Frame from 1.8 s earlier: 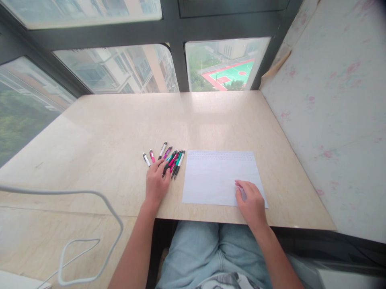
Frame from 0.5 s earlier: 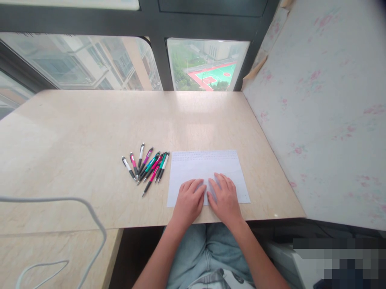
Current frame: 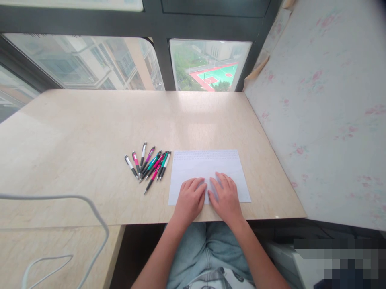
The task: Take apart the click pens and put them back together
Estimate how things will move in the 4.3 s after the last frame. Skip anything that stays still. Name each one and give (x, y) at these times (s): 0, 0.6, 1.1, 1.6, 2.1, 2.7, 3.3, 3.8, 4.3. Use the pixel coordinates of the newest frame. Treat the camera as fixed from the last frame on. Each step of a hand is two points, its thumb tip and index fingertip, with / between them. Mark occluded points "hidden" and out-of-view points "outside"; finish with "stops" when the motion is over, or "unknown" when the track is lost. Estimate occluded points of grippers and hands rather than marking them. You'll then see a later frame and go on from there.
pink click pen (barrel): (153, 177) (153, 177) (155, 175) (158, 172) (190, 189) (195, 198) stops
black rubber pen grip: hidden hidden hidden hidden (203, 193) (209, 199) stops
left hand: (203, 193)/(209, 187) (181, 187)/(185, 180) (153, 182)/(153, 177) (157, 185)/(156, 178) (198, 193)/(194, 188) (203, 201)/(205, 197) (203, 196)/(205, 199) (202, 196)/(204, 200) (201, 195)/(203, 196)
right hand: (212, 191)/(211, 180) (221, 190)/(216, 183) (222, 190)/(217, 183) (223, 190)/(217, 183) (216, 196)/(209, 194) (218, 195)/(215, 214) (217, 199)/(220, 214) (216, 200)/(215, 208) (214, 201)/(213, 199)

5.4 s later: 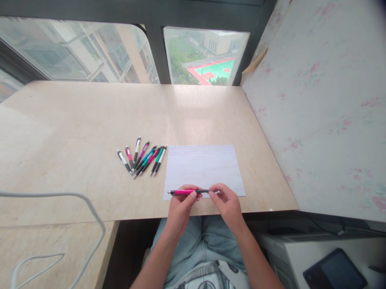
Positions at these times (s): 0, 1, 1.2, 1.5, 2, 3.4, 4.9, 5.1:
pink click pen (barrel): (185, 192) (184, 190) (183, 189) (180, 187) (179, 184) (179, 187) (185, 186) (188, 185)
small silver pen tip: hidden (210, 191) (212, 190) (213, 184) hidden (189, 157) stops
black rubber pen grip: (202, 191) (202, 191) (200, 189) (196, 186) (193, 184) (210, 184) (191, 159) (191, 159)
black inner pen tube: hidden hidden hidden hidden hidden (198, 183) (201, 190) (202, 191)
left hand: (197, 193)/(197, 189) (196, 191)/(196, 189) (194, 190)/(194, 188) (191, 187)/(191, 184) (188, 185)/(189, 182) (191, 186)/(191, 183) (193, 188)/(195, 186) (194, 189)/(196, 186)
right hand: (211, 192)/(209, 193) (211, 193)/(209, 191) (212, 193)/(210, 191) (215, 187)/(212, 186) (199, 161)/(195, 162) (213, 187)/(209, 184) (204, 190)/(202, 193) (206, 192)/(202, 197)

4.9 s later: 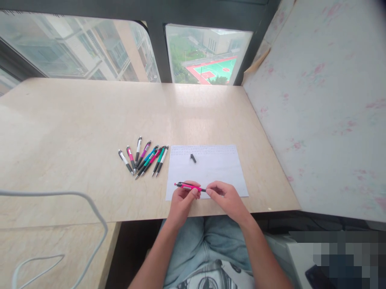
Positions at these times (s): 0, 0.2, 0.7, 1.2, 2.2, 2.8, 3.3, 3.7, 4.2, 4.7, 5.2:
pink click pen (barrel): (188, 186) (190, 186) (190, 187) (187, 186) (186, 185) (186, 185) (185, 186) (185, 186) (183, 184) (181, 183) (177, 183)
black inner pen tube: (204, 190) (206, 192) (208, 190) (203, 190) (205, 187) (203, 187) (204, 186) (204, 187) (206, 185) (216, 184) (209, 186)
left hand: (196, 189)/(198, 187) (198, 189)/(199, 187) (199, 190)/(200, 188) (194, 186)/(197, 186) (194, 186)/(196, 185) (194, 187)/(196, 184) (194, 187)/(196, 184) (193, 187)/(196, 184) (191, 184)/(193, 183) (186, 184)/(188, 181) (180, 184)/(183, 182)
right hand: (208, 191)/(205, 193) (209, 193)/(205, 198) (210, 192)/(205, 193) (207, 192)/(201, 190) (209, 190)/(208, 186) (210, 187)/(208, 188) (211, 185)/(209, 192) (210, 187)/(208, 184) (214, 188)/(211, 187) (223, 186)/(221, 184) (219, 188)/(217, 187)

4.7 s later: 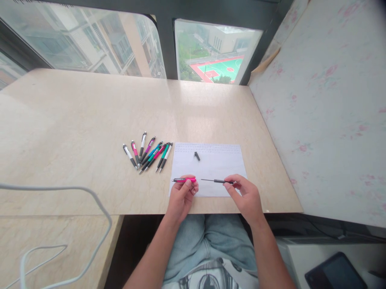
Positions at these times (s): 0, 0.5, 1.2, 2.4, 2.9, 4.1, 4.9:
black inner pen tube: (221, 181) (216, 183) (218, 182) (216, 180) (204, 156) (201, 157) (201, 157)
thin ink refill: (207, 180) (200, 181) (206, 182) (198, 180) (200, 181) (208, 184) (205, 180)
left hand: (190, 181)/(192, 178) (184, 180)/(187, 178) (189, 181)/(191, 178) (184, 181)/(186, 179) (187, 181)/(189, 179) (198, 183)/(200, 181) (193, 181)/(195, 178)
right hand: (227, 184)/(225, 183) (224, 186)/(222, 185) (222, 182)/(221, 181) (223, 184)/(222, 181) (209, 159)/(207, 160) (216, 186)/(213, 188) (208, 160)/(206, 160)

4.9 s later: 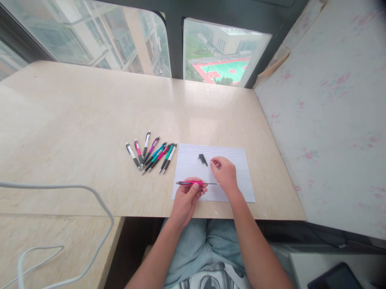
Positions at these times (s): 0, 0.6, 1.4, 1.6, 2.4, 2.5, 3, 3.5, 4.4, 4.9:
pink click pen (barrel): (190, 183) (195, 187) (191, 183) (192, 184) (201, 186) (200, 185) (198, 185) (200, 187) (208, 186) (211, 188)
thin ink refill: (210, 184) (216, 190) (209, 162) stops
left hand: (198, 184)/(200, 182) (205, 188)/(207, 187) (199, 184)/(200, 182) (202, 185)/(202, 182) (210, 189)/(205, 187) (209, 187)/(205, 186) (205, 188)/(203, 186) (207, 191)/(206, 190) (214, 192)/(211, 193) (216, 194)/(215, 192)
right hand: (213, 163)/(210, 163) (221, 191)/(216, 194) (214, 167)/(214, 171) (213, 175)/(210, 176) (214, 189)/(211, 191) (216, 191)/(212, 189) (223, 170)/(221, 171) (213, 163)/(209, 162) (217, 189)/(213, 195) (219, 190)/(215, 196)

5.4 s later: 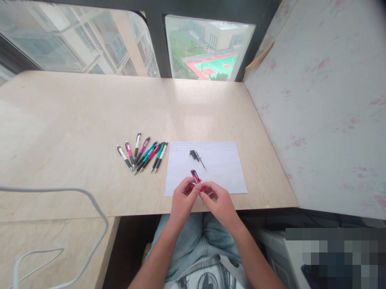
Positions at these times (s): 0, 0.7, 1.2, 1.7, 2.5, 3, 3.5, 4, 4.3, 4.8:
pink click pen (barrel): (197, 180) (208, 160) (207, 158) (207, 158) (207, 158) (207, 158) (207, 159) (195, 174) (189, 175) (189, 175)
left hand: (202, 185)/(201, 183) (195, 185)/(198, 183) (193, 184)/(196, 183) (165, 176)/(167, 173) (162, 162)/(159, 160) (162, 163)/(160, 161) (198, 178)/(200, 176) (201, 176)/(202, 176) (192, 175)/(195, 175) (191, 176)/(195, 175)
right hand: (201, 192)/(198, 189) (210, 166)/(211, 168) (222, 173)/(219, 176) (225, 177)/(223, 181) (228, 177)/(225, 181) (227, 176)/(223, 180) (209, 164)/(210, 164) (204, 179)/(202, 178) (207, 163)/(203, 160) (204, 158)/(199, 158)

